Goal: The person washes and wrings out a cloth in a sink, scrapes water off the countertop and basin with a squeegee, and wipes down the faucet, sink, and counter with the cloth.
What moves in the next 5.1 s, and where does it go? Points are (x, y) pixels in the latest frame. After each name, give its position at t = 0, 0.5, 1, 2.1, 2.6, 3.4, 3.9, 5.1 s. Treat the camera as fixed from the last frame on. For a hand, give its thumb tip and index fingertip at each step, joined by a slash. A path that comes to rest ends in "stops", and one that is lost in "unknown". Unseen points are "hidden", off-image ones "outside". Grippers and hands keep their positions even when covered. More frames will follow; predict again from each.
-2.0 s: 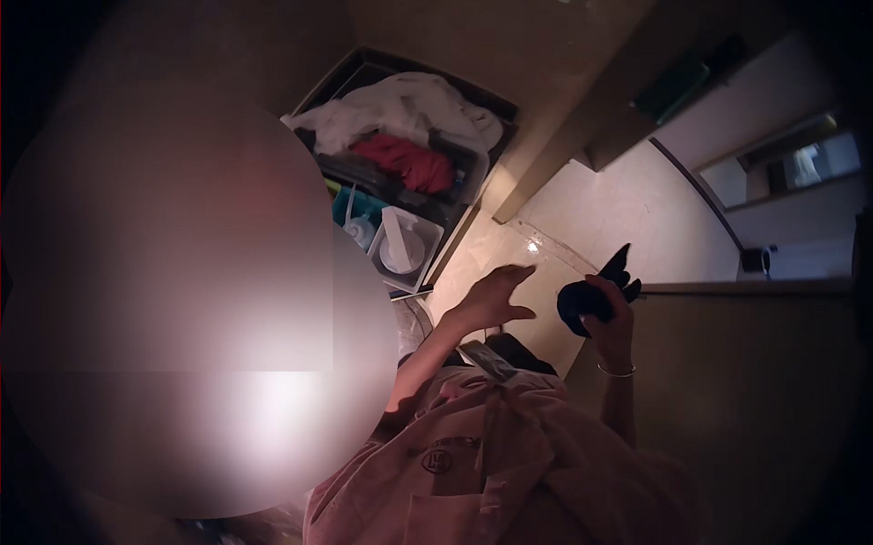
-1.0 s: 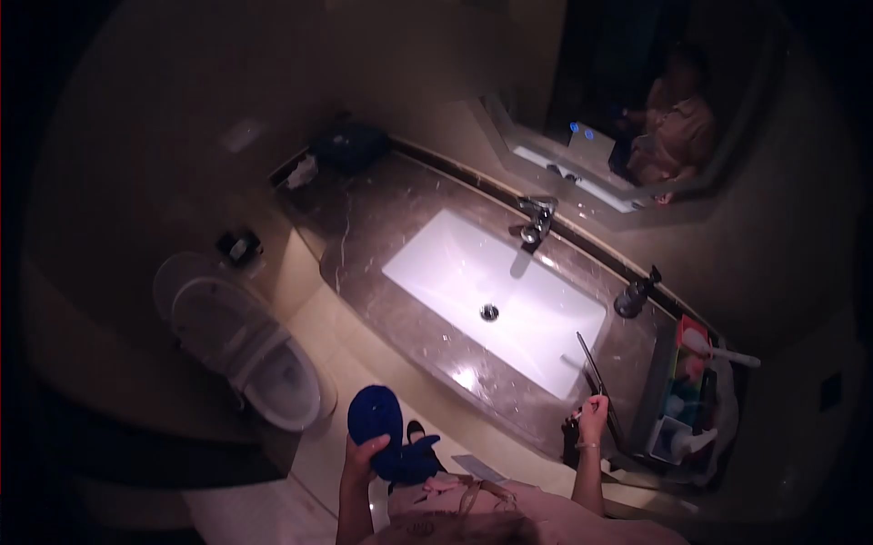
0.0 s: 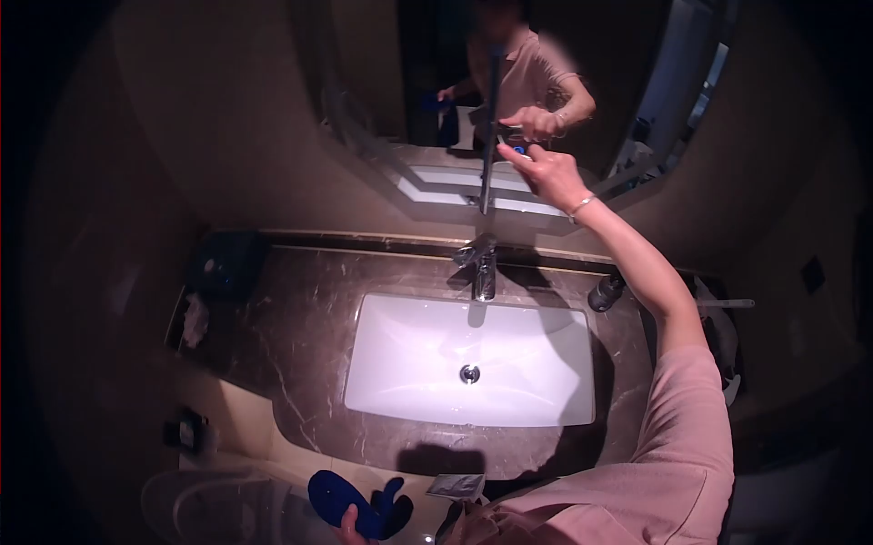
blue cloth: (352, 503) (306, 430) (229, 410) (213, 445) (235, 324) (269, 306) stops
metal squeegee: (491, 140) (651, 207) (345, 324) (286, 296) (373, 409) (535, 406) (610, 409) (685, 313)
cleaning caddy with supplies: (715, 341) (715, 341) (715, 341) (715, 341) (715, 341) (715, 341) (700, 350) (727, 354)
left hand: (357, 502)/(350, 490) (291, 416)/(284, 407) (220, 408)/(221, 391) (207, 438)/(211, 439) (217, 295)/(220, 292) (530, 421)/(528, 431) (606, 423)/(600, 428) (680, 330)/(679, 325)
right hand: (526, 168)/(502, 149) (665, 225)/(664, 202) (374, 330)/(378, 310) (296, 301)/(295, 288) (401, 410)/(376, 405) (536, 463)/(558, 425) (718, 345)/(715, 337) (751, 353)/(750, 349)

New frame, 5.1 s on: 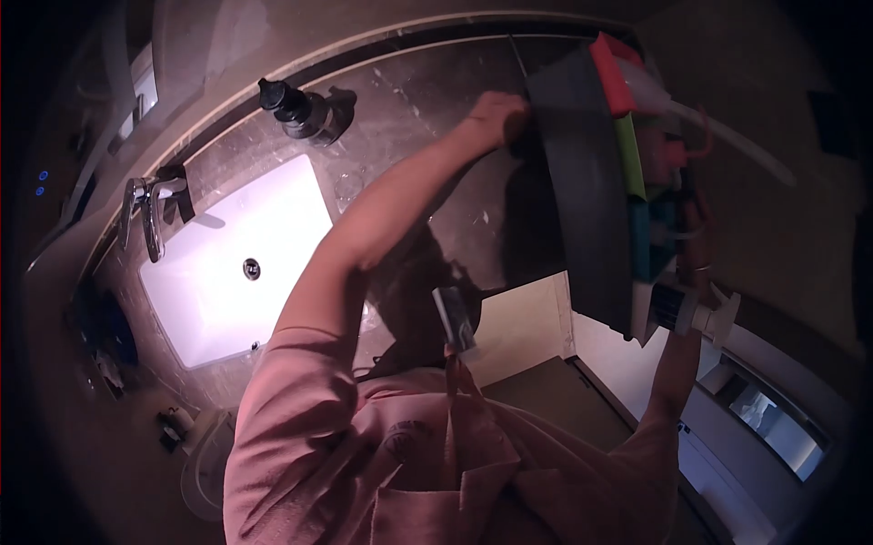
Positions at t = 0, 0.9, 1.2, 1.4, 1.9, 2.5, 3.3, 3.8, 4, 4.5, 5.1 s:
metal squeegee: (525, 95) (282, 310) (301, 313) (312, 304) (270, 256) (300, 168) (305, 147) (322, 293) (433, 283) (381, 326) (159, 359)
cleaning caddy with supplies: (628, 184) (594, 210) (604, 212) (600, 200) stops
dark soap pump bottle: (297, 112) (297, 112) (297, 112) (297, 112) (297, 112) (235, 184) (216, 386) (216, 235) (337, 150) (401, 118) (401, 118)
left hand: (517, 128)/(516, 117) (270, 325)/(264, 318) (278, 337)/(283, 320) (317, 345)/(306, 323) (276, 313)/(278, 306) (228, 207)/(191, 190) (213, 391)/(192, 379) (233, 261)/(200, 239) (331, 167)/(308, 136) (257, 341)/(226, 313) (170, 424)/(169, 418)
right hand: (682, 199)/(682, 182) (647, 214)/(659, 190) (677, 273)/(688, 259) (655, 402)/(664, 389) (332, 302)/(321, 293) (302, 207)/(334, 157) (295, 164)/(302, 136) (321, 312)/(336, 283) (436, 317)/(463, 292) (365, 334)/(372, 327) (155, 371)/(160, 354)

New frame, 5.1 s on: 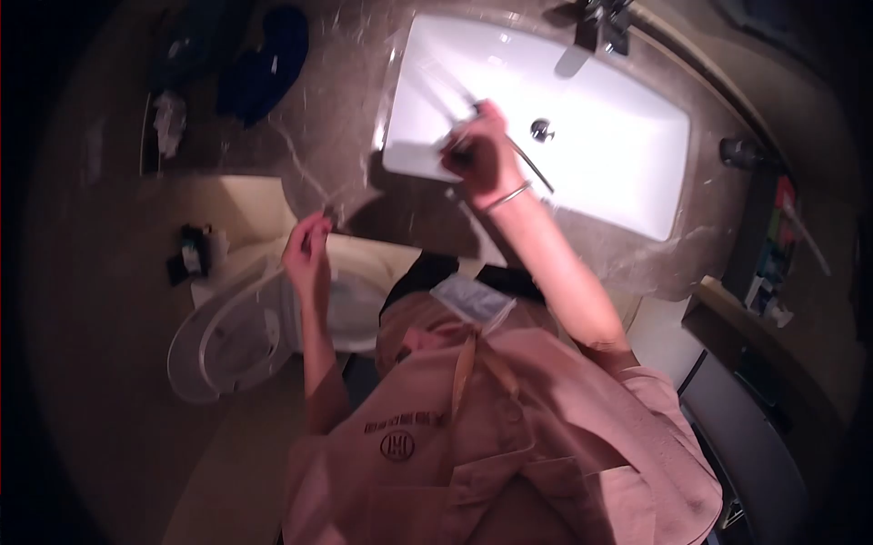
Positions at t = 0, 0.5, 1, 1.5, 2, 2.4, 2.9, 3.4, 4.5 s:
blue cloth: (266, 68) (266, 68) (266, 68) (266, 68) (266, 68) (266, 68) (266, 68) (270, 41) (730, 32)
metal squeegee: (484, 116) (463, 158) (693, 167) (687, 128) (832, 329) hidden hidden hidden hidden
left hand: (317, 225)/(319, 215) (358, 226)/(362, 215) (471, 171)/(476, 163) (519, 173)/(521, 166) (538, 161)/(543, 154) (529, 178)/(532, 168) (433, 140)/(436, 122) (308, 45)/(282, 33) (438, 56)/(445, 41)
right hand: (466, 122)/(467, 111) (506, 183)/(470, 173) (706, 194)/(696, 160) (693, 164)/(703, 135) (826, 328)/(829, 321) (793, 241)/(792, 237) (794, 256)/(797, 253) (499, 77)/(491, 60) (720, 44)/(714, 20)

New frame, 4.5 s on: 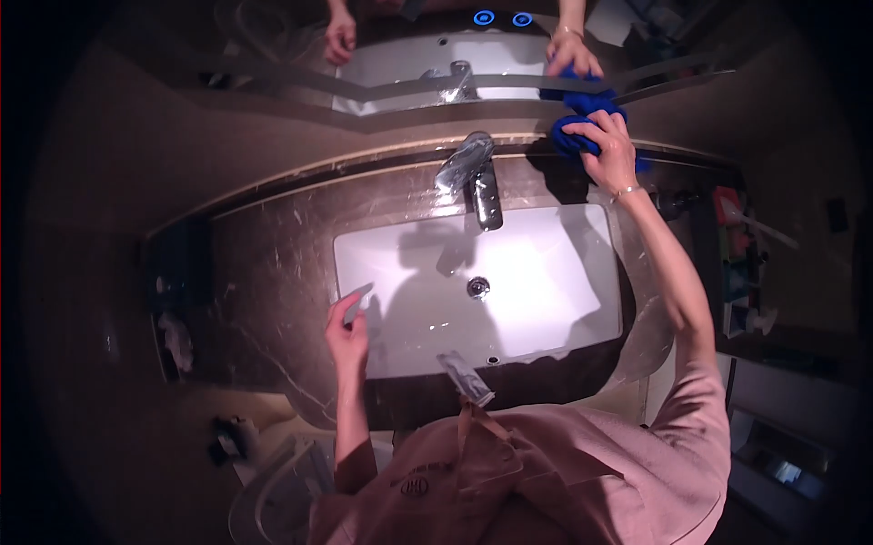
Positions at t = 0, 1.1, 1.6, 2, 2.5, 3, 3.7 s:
blue cloth: (584, 134) (487, 216) (455, 244) (462, 228) (421, 269) (521, 161) (551, 207)
left hand: (361, 312)/(361, 296) (462, 253)/(481, 258) (431, 188)/(418, 175) (428, 148)/(442, 138) (344, 225)/(341, 218) (463, 196)/(464, 182) (488, 227)/(490, 211)
right hand: (583, 150)/(567, 130) (474, 168)/(483, 163) (508, 258)/(493, 254) (511, 234)/(498, 233) (497, 264)/(497, 248) (493, 189)/(495, 174) (591, 218)/(590, 186)

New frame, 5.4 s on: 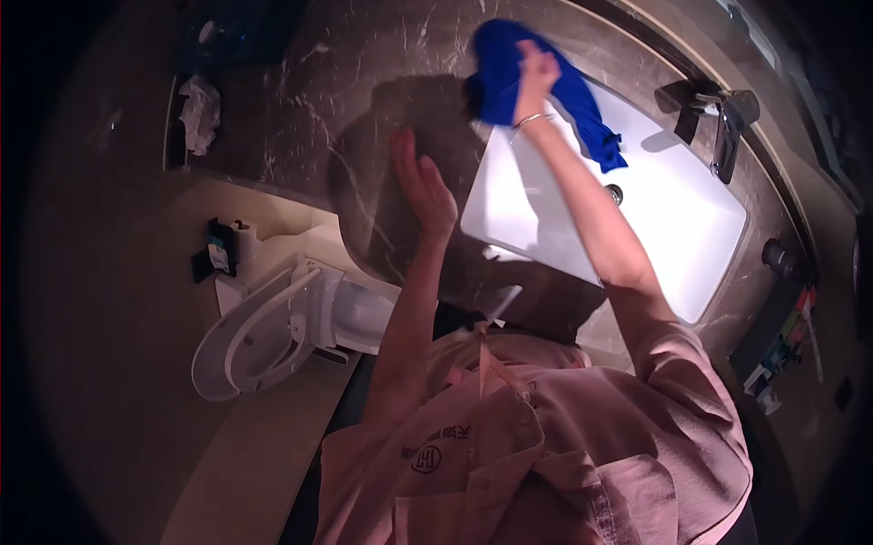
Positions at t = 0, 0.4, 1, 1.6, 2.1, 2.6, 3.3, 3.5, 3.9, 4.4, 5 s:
blue cloth: (525, 79) (513, 218) (694, 259) (588, 156) (516, 163) (664, 250) (670, 190) (688, 249) (510, 207) (547, 267) (692, 175)
left hand: (432, 155)/(413, 130) (423, 172)/(417, 152) (440, 168)/(436, 147) (442, 164)/(433, 141) (436, 161)/(428, 138) (437, 163)/(434, 138) (440, 162)/(440, 139) (447, 165)/(444, 140) (444, 161)/(438, 136) stops
right hand: (518, 65)/(520, 47) (509, 283)/(503, 266) (746, 272)/(736, 260) (584, 187)/(583, 159) (479, 170)/(498, 152) (638, 265)/(648, 250) (692, 199)/(682, 186) (693, 283)/(691, 263) (534, 234)/(524, 222) (563, 310)/(567, 280) (723, 171)/(751, 163)

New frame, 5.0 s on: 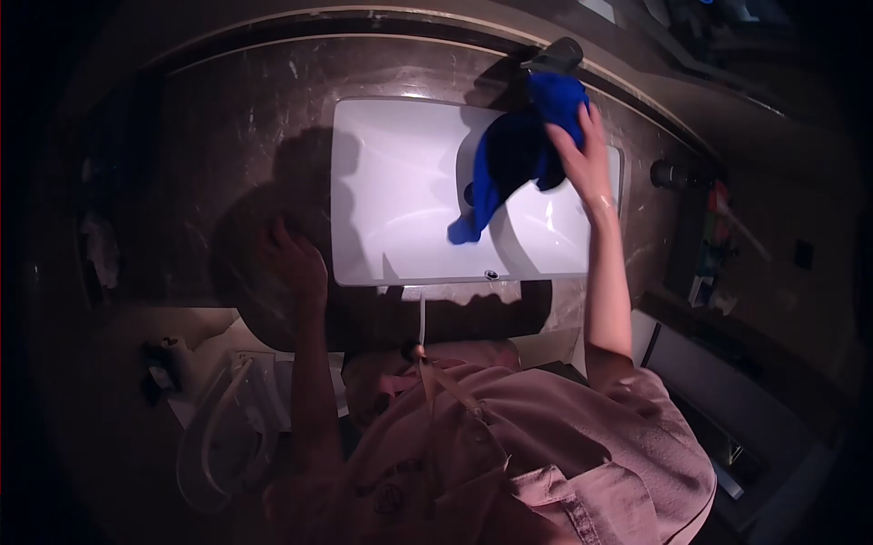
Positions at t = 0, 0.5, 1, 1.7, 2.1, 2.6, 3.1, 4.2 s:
blue cloth: (521, 147) (469, 173) (342, 95) (341, 273) (238, 136) (339, 118) (439, 259) (604, 294)
left hand: (293, 235)/(279, 213) (292, 235)/(276, 215) (293, 237)/(275, 215) (268, 337)/(250, 328) (263, 344)/(250, 332) (254, 344)/(248, 332) (294, 323)/(294, 306) (541, 267)/(540, 284)
right hand: (551, 128)/(583, 106) (493, 161)/(493, 154) (264, 135)/(271, 115) (300, 326)/(308, 314) (186, 182)/(182, 157) (298, 78)/(298, 56) (450, 341)/(443, 335) (616, 316)/(609, 290)

